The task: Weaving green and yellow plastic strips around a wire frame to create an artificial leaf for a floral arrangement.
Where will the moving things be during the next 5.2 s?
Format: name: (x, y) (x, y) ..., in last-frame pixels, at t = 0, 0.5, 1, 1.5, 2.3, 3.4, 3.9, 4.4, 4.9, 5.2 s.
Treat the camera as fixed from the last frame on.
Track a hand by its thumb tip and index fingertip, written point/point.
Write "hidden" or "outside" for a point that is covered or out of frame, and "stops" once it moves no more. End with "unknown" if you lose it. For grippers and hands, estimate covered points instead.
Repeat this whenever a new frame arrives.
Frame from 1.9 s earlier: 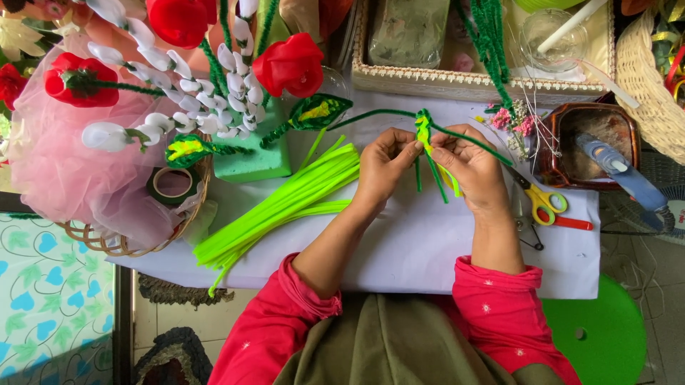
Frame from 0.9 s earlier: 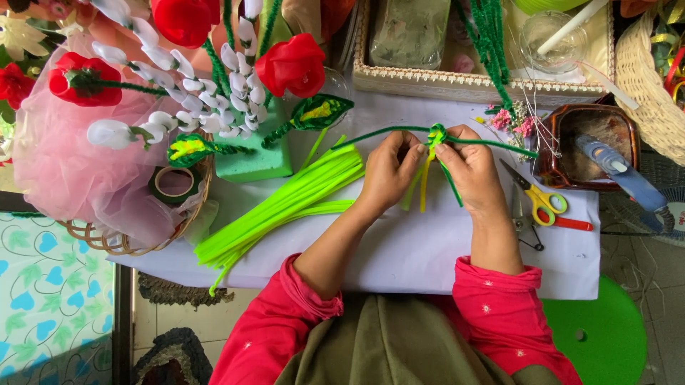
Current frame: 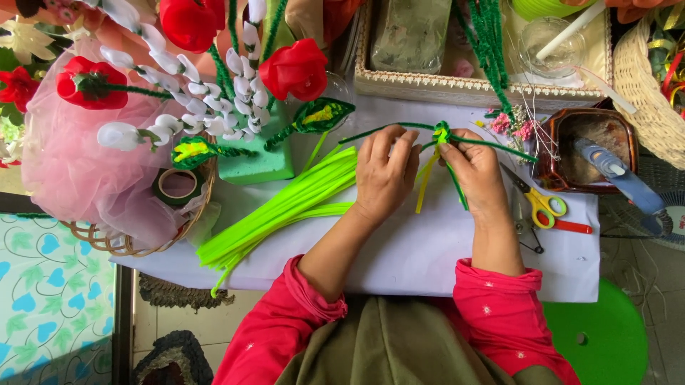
partly woven green and yellow pipe-cleaner leaf: (441, 139) (445, 139) (461, 132) (462, 130) (445, 142) (439, 143) (442, 150) (433, 146) stops
left hand: (415, 143)/(414, 133) (413, 142)/(419, 133) (420, 144)/(423, 127) (425, 147)/(430, 131) (415, 144)/(425, 138) (416, 153)/(429, 134) (416, 154)/(431, 133) (420, 148)/(426, 135) (426, 149)/(426, 141) (421, 146)/(425, 147)
right hand: (440, 146)/(438, 140) (442, 145)/(443, 139) (454, 136)/(455, 135) (456, 132)/(459, 137) (441, 146)/(441, 143) (434, 147)/(434, 145) (429, 162)/(432, 149) (429, 155)/(429, 150) (436, 155)/(438, 144) (430, 162)/(435, 142)

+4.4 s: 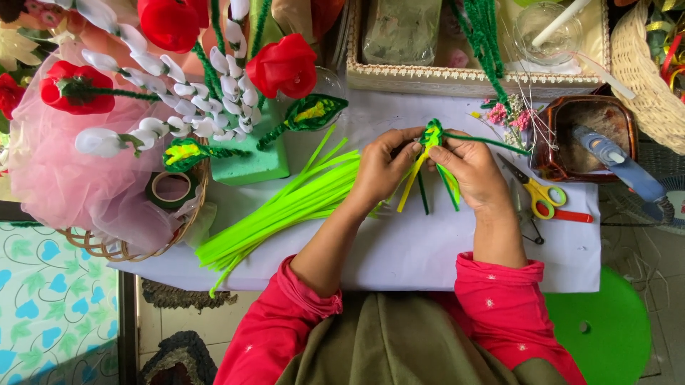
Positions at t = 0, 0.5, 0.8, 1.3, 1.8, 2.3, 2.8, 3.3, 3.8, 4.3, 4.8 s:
partly woven green and yellow pipe-cleaner leaf: (431, 140) (430, 141) (428, 143) (431, 143) (428, 140) (415, 137) (414, 137) (411, 137) (418, 134) (426, 138) (432, 139)
left hand: (418, 142)/(424, 129) (425, 143)/(424, 135) (419, 141)/(423, 141) (428, 147)/(429, 145) (417, 143)/(423, 144) (403, 140)/(407, 138) (404, 144)/(407, 140) (401, 143)/(404, 136) (410, 139)/(413, 130) (415, 139)/(422, 133) (422, 143)/(425, 139)
right hand: (428, 149)/(427, 144) (434, 149)/(436, 138) (429, 156)/(433, 136) (444, 143)/(438, 131) (438, 145)/(441, 131) (421, 152)/(428, 148) (427, 136)/(437, 141) (428, 140)/(433, 138) (431, 141)/(435, 129) (446, 142)/(437, 133) (445, 144)/(438, 134)

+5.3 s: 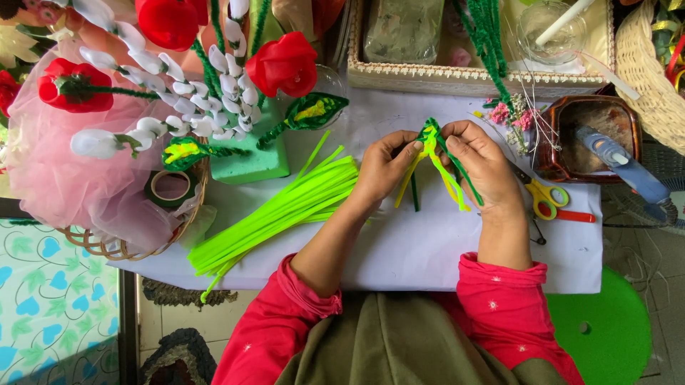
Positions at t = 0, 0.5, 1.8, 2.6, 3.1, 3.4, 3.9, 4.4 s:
left hand: (420, 140)/(425, 139) (419, 143)/(424, 145) (417, 143)/(421, 144) (423, 148)/(422, 142) (421, 150)/(416, 147) (420, 147)/(427, 143) (422, 146)/(424, 145) (433, 152)/(430, 144)
right hand: (447, 140)/(443, 134) (437, 143)/(444, 130) (443, 141)/(450, 133) (440, 142)/(447, 133) (432, 145)/(441, 138) stops

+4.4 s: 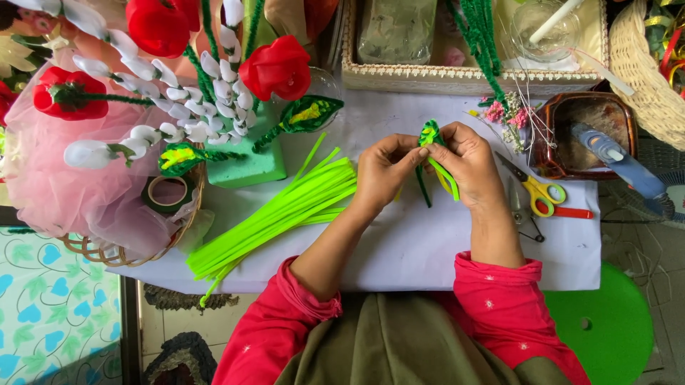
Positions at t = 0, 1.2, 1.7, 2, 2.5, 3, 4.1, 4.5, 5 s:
partly woven green and yellow pipe-cleaner leaf: (429, 139) (411, 139) (409, 135) (406, 134) (415, 138) (414, 142) (415, 142) (412, 141) (410, 139)
left hand: (429, 151)/(425, 144) (412, 146)/(416, 138) (416, 139)/(414, 139) (408, 141)/(404, 142) (416, 143)/(414, 144) (411, 146)/(409, 154) (416, 148)/(409, 161) (416, 147)/(407, 160) (412, 141)/(405, 154)
right hand: (425, 144)/(434, 140) (440, 138)/(443, 134) (432, 142)/(435, 140) (428, 142)/(429, 146) (424, 150)/(431, 139) (427, 155)/(428, 147) (432, 149)/(436, 136) (433, 147)/(434, 150) (425, 151)/(425, 149)

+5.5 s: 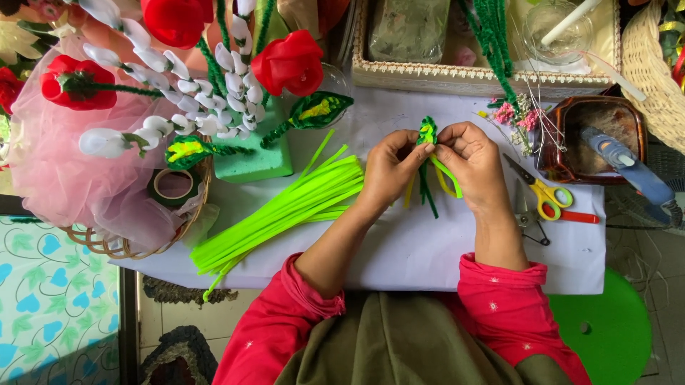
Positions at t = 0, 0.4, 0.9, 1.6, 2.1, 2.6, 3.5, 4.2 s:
left hand: (432, 144)/(424, 143) (429, 148)/(426, 140) (422, 141)/(427, 138) (420, 135)/(424, 140) (427, 147)/(428, 144) (436, 153)/(433, 149) (425, 137)/(420, 142) (418, 132)/(413, 138)
right hand: (431, 143)/(439, 136) (431, 142)/(436, 137) (433, 140)/(432, 140) (433, 141)/(431, 145) (443, 142)/(444, 127) (441, 147)/(447, 129) (425, 165)/(433, 141) (428, 156)/(430, 153)

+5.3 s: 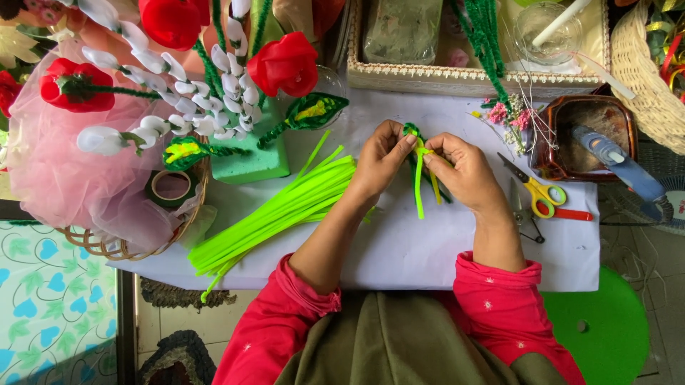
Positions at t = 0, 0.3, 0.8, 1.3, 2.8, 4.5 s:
partly woven green and yellow pipe-cleaner leaf: (416, 144) (417, 140) (418, 135) (431, 151) (434, 156) (422, 139)
left hand: (414, 135)/(409, 141) (411, 132)/(413, 134) (423, 141)/(420, 141) (427, 157)/(425, 160) (428, 163)/(424, 164) (416, 146)/(423, 143)
right hand: (426, 157)/(421, 151) (426, 153)/(427, 143) (427, 149)/(428, 142) (436, 136)/(437, 132) (435, 139)/(433, 140) (444, 330)/(429, 341)

